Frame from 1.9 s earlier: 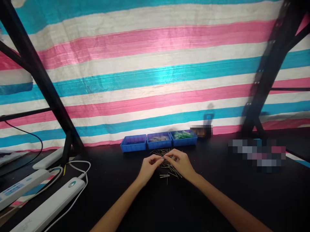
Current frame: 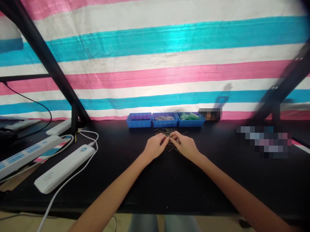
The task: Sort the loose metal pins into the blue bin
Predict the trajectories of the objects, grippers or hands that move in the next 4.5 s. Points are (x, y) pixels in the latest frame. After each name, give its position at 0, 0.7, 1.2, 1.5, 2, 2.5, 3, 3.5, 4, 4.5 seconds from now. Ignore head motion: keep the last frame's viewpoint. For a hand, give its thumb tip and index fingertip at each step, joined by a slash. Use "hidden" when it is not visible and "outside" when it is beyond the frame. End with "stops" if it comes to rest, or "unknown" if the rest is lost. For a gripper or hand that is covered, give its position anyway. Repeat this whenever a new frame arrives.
metal pin: (169, 137) (167, 133) (168, 135) (172, 137) (161, 128) hidden hidden hidden hidden hidden
metal pin: hidden hidden hidden hidden hidden hidden hidden (169, 142) (169, 138) (170, 134)
left hand: (168, 138)/(167, 143) (167, 134)/(168, 138) (168, 134)/(167, 135) (173, 139)/(173, 138) (162, 130)/(161, 127) (154, 122)/(150, 114) (175, 151)/(170, 145) (169, 145)/(169, 141) (169, 137)/(169, 135) (169, 135)/(167, 136)
right hand: (171, 139)/(170, 138) (173, 136)/(172, 135) (171, 138)/(169, 139) (173, 134)/(172, 136) (174, 133)/(173, 133) (177, 135)/(176, 132) (173, 141)/(171, 137) (172, 142)/(170, 140) (172, 139)/(170, 139) (172, 136)/(171, 138)

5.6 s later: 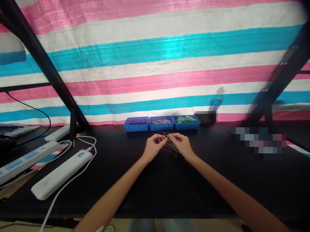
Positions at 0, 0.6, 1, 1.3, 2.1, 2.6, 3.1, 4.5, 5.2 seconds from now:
metal pin: (168, 137) (136, 125) hidden hidden hidden hidden hidden hidden hidden
metal pin: hidden (152, 148) (152, 148) (152, 148) (159, 148) (162, 148) (162, 148) (166, 140) (163, 139)
left hand: (168, 140)/(167, 140) (138, 124)/(135, 122) (138, 122)/(135, 118) (145, 125)/(144, 119) (162, 152)/(159, 149) (163, 151)/(163, 150) (163, 149)/(159, 150) (166, 141)/(166, 145) (164, 139)/(164, 139)
right hand: (169, 136)/(168, 137) (166, 142)/(164, 145) (163, 147)/(162, 149) (163, 148)/(162, 150) (165, 146)/(164, 148) (164, 146)/(164, 148) (164, 147)/(163, 148) (167, 139)/(166, 142) (165, 142)/(165, 144)

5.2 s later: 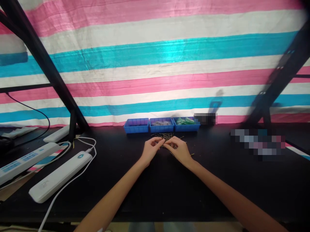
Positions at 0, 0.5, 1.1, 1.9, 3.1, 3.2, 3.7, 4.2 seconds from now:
metal pin: (164, 141) (159, 136) (134, 121) hidden hidden hidden hidden hidden
left hand: (165, 141)/(164, 141) (159, 137)/(158, 137) (136, 120)/(135, 120) (150, 125)/(149, 123) (173, 146)/(172, 147) (172, 144)/(171, 144) (172, 144)/(171, 143) (167, 139)/(167, 141)
right hand: (165, 144)/(166, 145) (169, 142)/(167, 140) (170, 146)/(166, 142) (168, 147)/(167, 144) (169, 139)/(169, 136) (170, 139)/(169, 136) (171, 137)/(172, 135) (166, 145)/(164, 145)

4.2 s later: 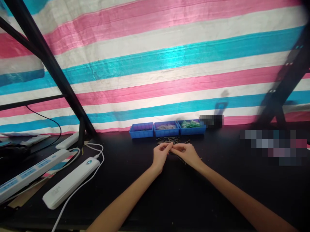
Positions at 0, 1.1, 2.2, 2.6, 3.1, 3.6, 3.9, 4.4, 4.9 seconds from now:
left hand: (173, 143)/(173, 146) (154, 134)/(153, 131) (164, 142)/(166, 139) (196, 182)/(201, 168) (192, 173)/(193, 158) (189, 169)/(191, 159) (190, 171)/(192, 161) (185, 165)/(188, 164) (182, 161)/(184, 162)
right hand: (172, 149)/(170, 149) (174, 144)/(173, 145) (181, 140)/(181, 139) (193, 137)/(193, 139) (188, 143)/(195, 153) (190, 138)/(189, 139) (186, 142)/(186, 140) (184, 144)/(183, 141) (191, 140)/(197, 148)

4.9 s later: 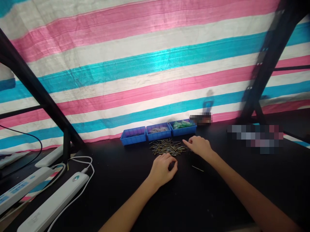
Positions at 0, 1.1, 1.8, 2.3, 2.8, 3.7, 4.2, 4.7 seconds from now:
metal pin: (198, 169) (179, 157) (175, 155) hidden hidden hidden hidden hidden
metal pin: hidden hidden hidden hidden (167, 148) (167, 148) (165, 147) (130, 137)
left hand: (176, 163)/(178, 164) (177, 164)/(180, 163) (174, 161)/(175, 162) (171, 155)/(170, 164) (166, 150)/(168, 151) (167, 150)/(167, 148) (164, 148)/(164, 148) (130, 138)/(129, 136)
right hand: (183, 140)/(190, 148) (181, 159)/(180, 156) (177, 156)/(177, 156) (176, 149)/(177, 150) (169, 150)/(169, 149) (170, 146)/(170, 148) (168, 149)/(166, 150) (166, 156)/(164, 158)

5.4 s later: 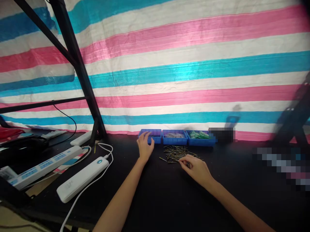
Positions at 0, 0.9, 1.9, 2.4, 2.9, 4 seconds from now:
metal pin: (163, 159) (164, 160) (164, 155) (170, 150) (179, 156) (183, 156)
left hand: (151, 139)/(152, 132) (163, 160)/(163, 156) (162, 155)/(161, 155) (170, 150)/(169, 150) (181, 156)/(181, 156) (184, 160)/(182, 161)
right hand: (182, 162)/(180, 163) (181, 164)/(178, 166) (181, 165)/(178, 167) (180, 163)/(179, 163) (180, 160)/(178, 161) (185, 154)/(183, 156)

